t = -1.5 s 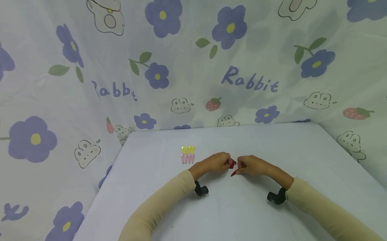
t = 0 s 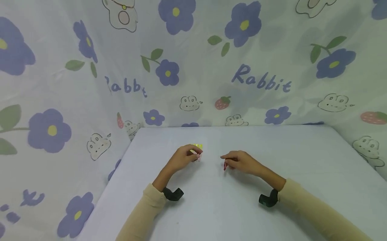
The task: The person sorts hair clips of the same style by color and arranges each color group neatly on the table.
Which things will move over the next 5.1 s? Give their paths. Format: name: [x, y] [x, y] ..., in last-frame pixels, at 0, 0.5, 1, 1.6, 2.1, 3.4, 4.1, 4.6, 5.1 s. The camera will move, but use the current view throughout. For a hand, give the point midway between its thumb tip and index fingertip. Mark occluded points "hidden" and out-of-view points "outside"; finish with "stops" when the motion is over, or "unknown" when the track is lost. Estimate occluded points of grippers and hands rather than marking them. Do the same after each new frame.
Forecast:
red snap hair clip: [199, 154] [189, 157] [187, 163] stops
red snap hair clip: [225, 165] [213, 164] [204, 163] [201, 165] [197, 165] [192, 164] stops
left hand: [197, 156] [187, 159] [185, 165] stops
right hand: [221, 162] [208, 162] [199, 165] [195, 168] [192, 169] [187, 168] stops

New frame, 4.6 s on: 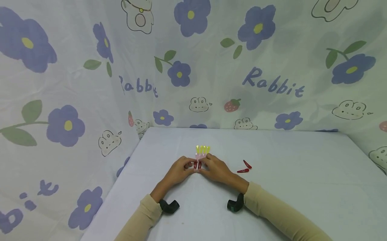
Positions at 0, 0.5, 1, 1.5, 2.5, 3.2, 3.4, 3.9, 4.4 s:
right hand: [194, 168] [194, 167] [201, 165] [239, 161] [249, 167] stops

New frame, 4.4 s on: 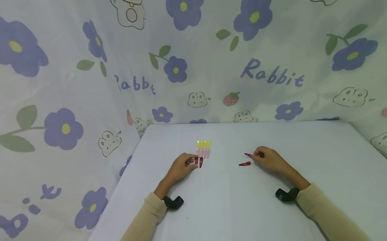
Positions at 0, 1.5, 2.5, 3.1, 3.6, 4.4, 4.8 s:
red snap hair clip: [249, 155] [226, 149] [207, 160] [205, 161] stops
right hand: [252, 159] [219, 144] [201, 162] [200, 163] [200, 164] [200, 163] [201, 158]

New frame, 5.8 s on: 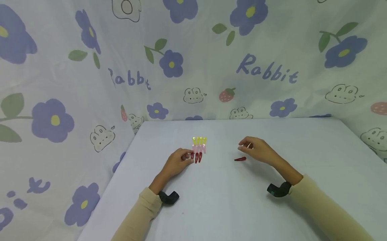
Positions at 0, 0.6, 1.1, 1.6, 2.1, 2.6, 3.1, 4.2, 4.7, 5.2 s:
red snap hair clip: [241, 159] [240, 160] [240, 160] [237, 156] [236, 151] [236, 148] [229, 146] [208, 155] [206, 158] [206, 158]
right hand: [237, 149] [243, 160] [244, 161] [241, 157] [235, 149] [231, 144] [223, 148] [202, 158] stops

